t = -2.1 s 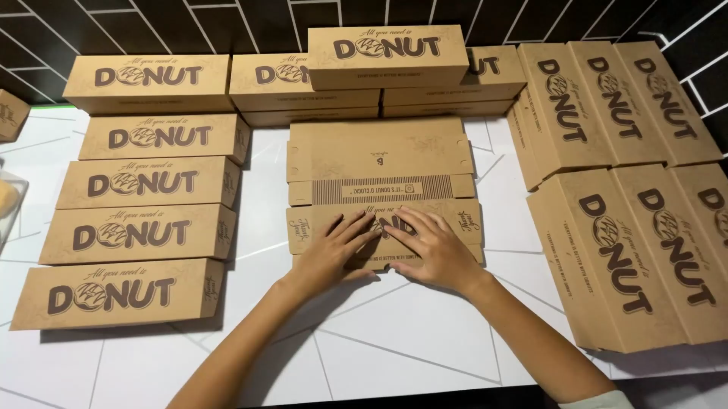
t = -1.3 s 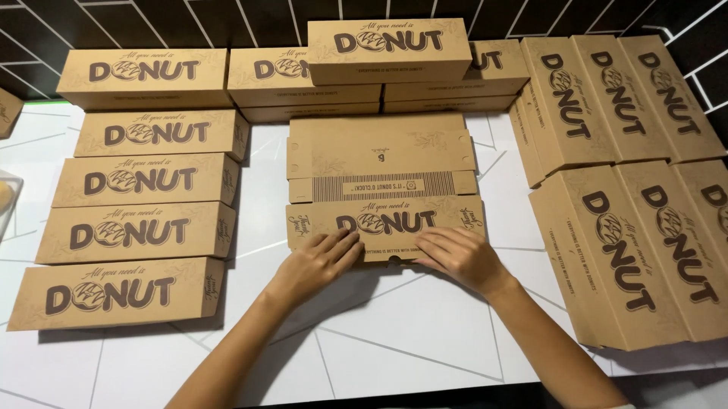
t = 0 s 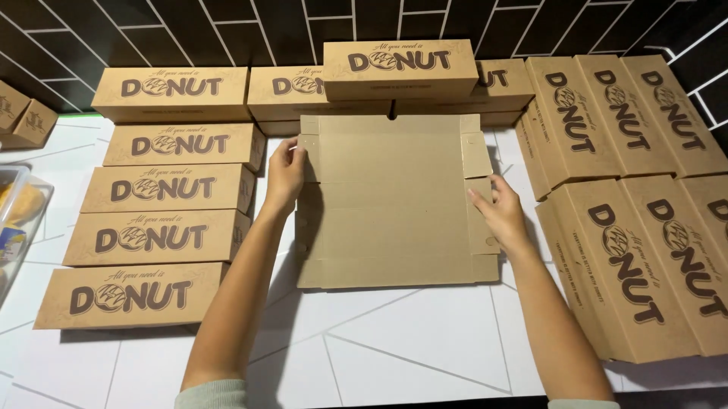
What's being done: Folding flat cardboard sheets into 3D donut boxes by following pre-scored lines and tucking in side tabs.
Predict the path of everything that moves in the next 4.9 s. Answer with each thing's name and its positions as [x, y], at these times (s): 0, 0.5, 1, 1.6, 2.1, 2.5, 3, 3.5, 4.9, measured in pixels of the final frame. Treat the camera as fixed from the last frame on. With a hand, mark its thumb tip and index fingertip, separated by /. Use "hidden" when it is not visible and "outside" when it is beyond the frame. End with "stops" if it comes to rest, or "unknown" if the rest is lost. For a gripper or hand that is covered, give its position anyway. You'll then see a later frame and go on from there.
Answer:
left hand: [301, 146]/[303, 137] [351, 246]/[350, 226] [302, 276]/[309, 257] [339, 279]/[327, 268] [331, 279]/[333, 260] [323, 246]/[324, 240] [318, 252]/[318, 244] [341, 255]/[346, 234] [457, 246]/[459, 237]
right hand: [475, 194]/[487, 179] [480, 190]/[492, 169] [493, 265]/[507, 234] [467, 263]/[481, 267] [470, 261]/[477, 250] [473, 228]/[472, 225] [462, 243]/[465, 228] [464, 243]/[466, 227] [490, 230]/[488, 230]

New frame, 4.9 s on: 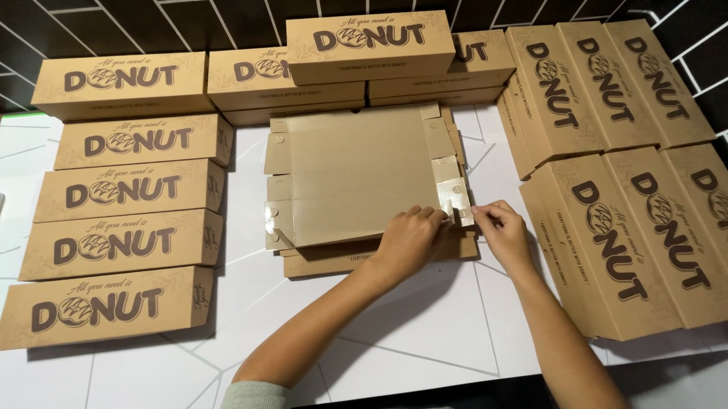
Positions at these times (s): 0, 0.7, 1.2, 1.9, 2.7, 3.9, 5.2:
left hand: [440, 230]/[441, 221] [443, 233]/[448, 226] [443, 234]/[448, 228] [443, 233]/[446, 220] [271, 209]/[281, 198] [298, 228]/[300, 233] [274, 179]/[285, 177]
right hand: [474, 211]/[471, 211] [469, 212]/[464, 222] [468, 210]/[459, 218] [459, 211]/[458, 219] [407, 239]/[403, 231] [314, 243]/[292, 221] [465, 156]/[459, 155]

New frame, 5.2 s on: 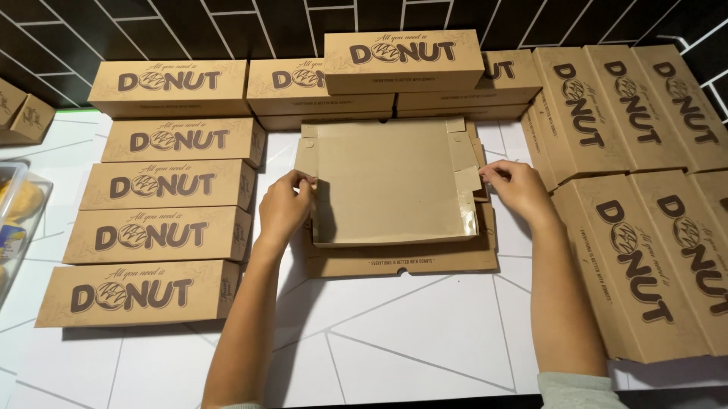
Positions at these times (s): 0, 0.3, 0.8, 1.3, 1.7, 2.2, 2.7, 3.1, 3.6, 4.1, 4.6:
brown cardboard donut box blank: [390, 184] [391, 184] [393, 185] [392, 187] [398, 183] [401, 184] [395, 186] [405, 180] [405, 177] [402, 175] [403, 182]
left hand: [303, 183]/[312, 183] [321, 182]/[320, 188] [326, 182]/[290, 167] [326, 184]/[315, 181] [317, 183]/[315, 170] [338, 169]/[326, 177] [312, 172]/[315, 155] [339, 162]/[333, 175] [339, 169]/[329, 177] [333, 168]/[320, 174] [345, 165]/[343, 170]
right hand: [488, 172]/[482, 171] [458, 171]/[458, 177] [450, 176]/[481, 158] [457, 175]/[469, 167] [473, 162]/[475, 155] [480, 148]/[477, 140] [470, 170]/[459, 175] [487, 155]/[476, 156] [476, 159]/[466, 159] [474, 173]/[469, 170] [452, 157]/[457, 154]

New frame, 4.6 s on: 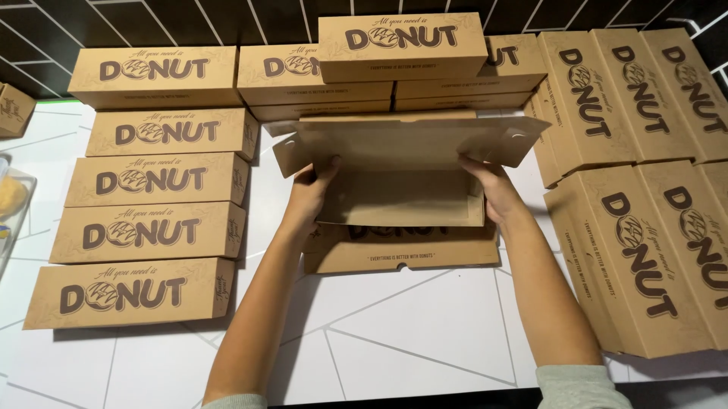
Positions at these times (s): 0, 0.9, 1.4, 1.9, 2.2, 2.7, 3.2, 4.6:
brown cardboard donut box blank: [403, 174] [396, 165] [391, 173] [390, 185] [400, 168] [399, 188] [400, 192] [386, 161]
left hand: [342, 157]/[339, 161] [318, 154]/[310, 152] [310, 141]/[304, 155] [309, 155]/[304, 152] [329, 151]/[313, 167] [328, 157]/[327, 159] [325, 160]/[338, 161] [304, 160]/[302, 155]
right hand: [453, 147]/[458, 143] [485, 151]/[476, 149] [473, 148]/[473, 162] [454, 166]/[464, 163] [477, 148]/[482, 143] [464, 154]/[456, 151] [466, 158]/[451, 152] [456, 161]/[455, 164]

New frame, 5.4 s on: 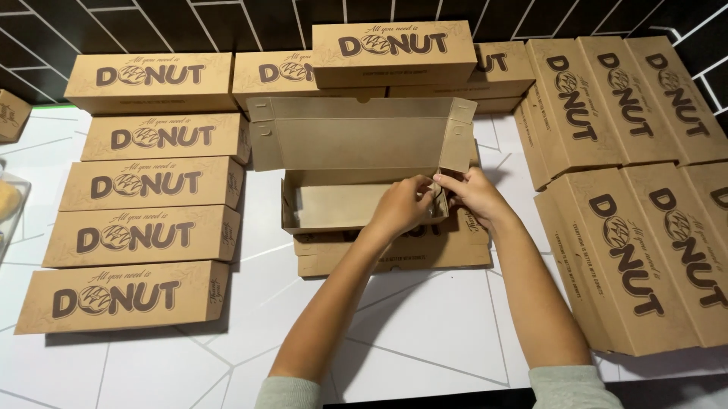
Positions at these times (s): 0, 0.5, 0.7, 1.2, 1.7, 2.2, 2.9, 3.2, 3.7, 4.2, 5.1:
brown cardboard donut box blank: [362, 170] [361, 172] [362, 172] [362, 172] [361, 173] [363, 172] [390, 166] [391, 163] [396, 166] [400, 165] [402, 171]
left hand: [432, 194]/[431, 182] [430, 190]/[430, 185] [432, 192]/[429, 191] [433, 193]/[430, 193] [434, 194]/[431, 194] [432, 192]/[436, 185] [300, 168]/[295, 180] [310, 176]/[303, 183] [315, 180]/[309, 183] [323, 196]/[316, 186] [320, 185]/[318, 188]
right hand: [425, 177]/[436, 180] [425, 179]/[435, 180] [432, 178]/[442, 174] [437, 183]/[442, 173] [444, 175]/[451, 179] [436, 174]/[447, 178] [450, 171]/[457, 163] [463, 162]/[478, 152] [345, 196]/[331, 176] [338, 190]/[323, 169] [338, 195]/[320, 172]

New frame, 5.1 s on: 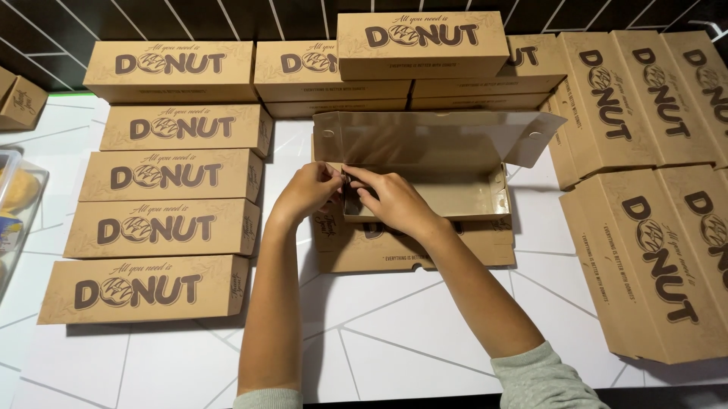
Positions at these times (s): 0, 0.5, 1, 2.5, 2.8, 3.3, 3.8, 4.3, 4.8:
brown cardboard donut box blank: [428, 168] [427, 163] [402, 156] [339, 171] [341, 172] [341, 174] [340, 170] [410, 177] [445, 169]
left hand: [343, 181]/[339, 184] [344, 179]/[337, 180] [318, 166]/[306, 165] [424, 184]/[418, 181] [426, 183]/[419, 181] [427, 182]/[420, 181] [424, 183]/[424, 174] [355, 162]/[373, 160] [354, 178]/[360, 162]
right hand: [363, 192]/[344, 169] [372, 194]/[343, 170] [517, 144]/[540, 100] [438, 176]/[440, 176] [437, 178]/[438, 175] [443, 186]/[437, 175] [433, 184]/[436, 174] [500, 148]/[508, 140] [439, 159]/[446, 160]

